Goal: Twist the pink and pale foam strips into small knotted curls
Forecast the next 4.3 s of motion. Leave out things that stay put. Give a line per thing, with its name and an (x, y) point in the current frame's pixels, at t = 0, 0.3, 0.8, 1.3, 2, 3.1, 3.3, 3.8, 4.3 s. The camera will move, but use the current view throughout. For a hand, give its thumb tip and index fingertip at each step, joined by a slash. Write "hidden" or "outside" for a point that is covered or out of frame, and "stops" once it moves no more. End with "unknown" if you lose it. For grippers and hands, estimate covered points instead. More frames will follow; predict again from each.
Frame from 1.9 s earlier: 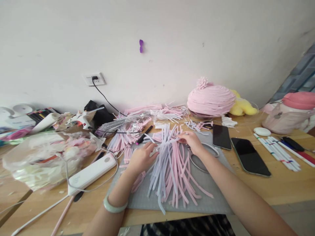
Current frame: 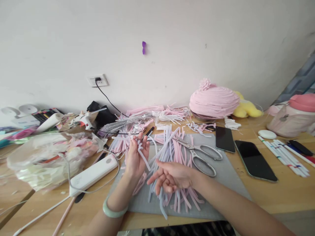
pale lavender curled strip: (141, 151) (144, 149) (157, 148) (160, 150) (162, 148) (161, 148) (162, 148) (161, 149) (161, 151)
left hand: (135, 137)/(139, 138) (136, 143)/(140, 145) (154, 145)/(154, 145) (164, 151)/(161, 148) (157, 147)/(150, 144) (160, 149)/(156, 148) (161, 150)/(158, 150) (158, 149)/(155, 147) (160, 150)/(158, 151)
right hand: (156, 159)/(150, 185) (153, 160)/(144, 168) (168, 144)/(168, 147) (171, 142)/(172, 140) (164, 150)/(164, 149) (164, 150)/(164, 151) (164, 150)/(165, 151) (163, 153)/(161, 148) (163, 154)/(160, 153)

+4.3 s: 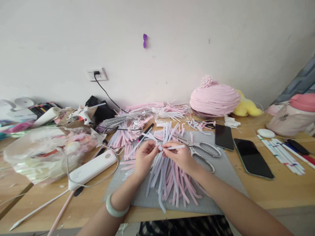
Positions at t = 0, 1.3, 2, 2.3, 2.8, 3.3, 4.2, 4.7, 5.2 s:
pale lavender curled strip: (161, 147) (163, 145) (159, 148) (161, 149) (161, 147) (163, 149) (163, 149) (164, 153) (161, 146)
right hand: (163, 150)/(160, 149) (173, 140)/(170, 141) (161, 149)/(160, 153) (161, 152)/(159, 156) (162, 148)/(161, 151) (163, 147)/(168, 146) (163, 149)/(168, 151) (164, 148)/(170, 149) (163, 148)/(166, 145)

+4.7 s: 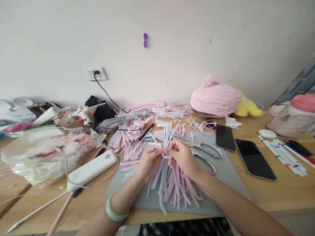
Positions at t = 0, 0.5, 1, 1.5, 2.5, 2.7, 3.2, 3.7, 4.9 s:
pale lavender curled strip: (165, 154) (162, 147) (162, 147) (164, 150) (163, 151) (162, 152) (158, 149) (159, 148) (163, 147)
left hand: (164, 149)/(164, 150) (160, 146)/(158, 147) (160, 147)/(158, 147) (164, 150)/(161, 150) (162, 151)/(161, 150) (162, 150)/(160, 150) (158, 148)/(155, 149) (157, 148)/(155, 148) (163, 149)/(164, 153)
right hand: (165, 149)/(171, 150) (163, 149)/(166, 146) (165, 149)/(165, 148) (166, 149)/(166, 147) (165, 152)/(165, 153) (165, 150)/(166, 150) (163, 154)/(161, 146) (165, 149)/(164, 149) (165, 147)/(164, 147)

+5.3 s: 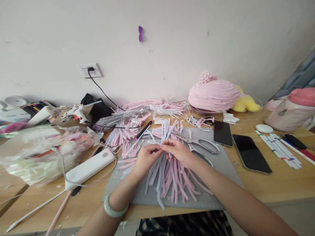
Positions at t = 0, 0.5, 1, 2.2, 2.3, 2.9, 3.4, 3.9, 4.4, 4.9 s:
left hand: (164, 149)/(166, 152) (159, 146)/(160, 149) (154, 142)/(154, 145) (161, 154)/(169, 146) (161, 155)/(167, 147) (160, 146)/(163, 154) (157, 148)/(162, 144) (158, 151)/(162, 147) (162, 148)/(162, 155) (157, 146)/(158, 143)
right hand: (160, 146)/(162, 148) (161, 145)/(164, 147) (162, 147)/(166, 148) (162, 148)/(167, 150) (163, 147)/(168, 150) (164, 147)/(163, 146) (165, 146)/(164, 144) (165, 145)/(164, 144) (163, 148)/(163, 148) (165, 143)/(166, 142)

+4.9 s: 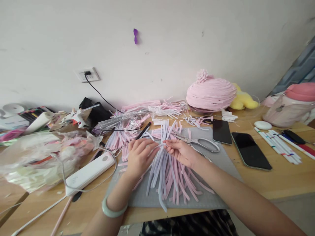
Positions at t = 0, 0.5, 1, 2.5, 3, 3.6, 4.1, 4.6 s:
pale lavender curled strip: (162, 144) (163, 151) (163, 147) (161, 145) (161, 148) (163, 149) (159, 147) (160, 150)
left hand: (156, 147)/(157, 145) (162, 153)/(164, 156) (159, 149)/(160, 146) (159, 150)/(161, 152) (159, 151)/(160, 156) (160, 150)/(160, 151) (156, 149)/(157, 150) (156, 149)/(157, 150)
right hand: (164, 144)/(165, 143) (163, 152)/(163, 152) (163, 145)/(163, 145) (163, 147)/(163, 146) (165, 149)/(164, 150) (163, 147)/(165, 148) (163, 150)/(161, 149) (161, 147)/(160, 148)

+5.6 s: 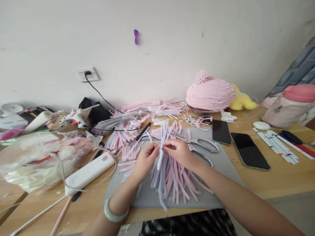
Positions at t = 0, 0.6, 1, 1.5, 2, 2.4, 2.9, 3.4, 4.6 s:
left hand: (159, 147)/(160, 153) (160, 145)/(164, 151) (164, 152)/(164, 149) (164, 153)/(162, 151) (161, 151)/(160, 151) (161, 147)/(160, 152) (162, 149)/(160, 150) (162, 147)/(161, 152) (159, 148)/(161, 149)
right hand: (162, 148)/(162, 148) (164, 146)/(164, 147) (166, 149)/(165, 151) (165, 153)/(168, 153) (162, 152)/(164, 154) (163, 152)/(162, 155) (163, 149)/(164, 154) (164, 150)/(166, 154) (161, 149)/(163, 152)

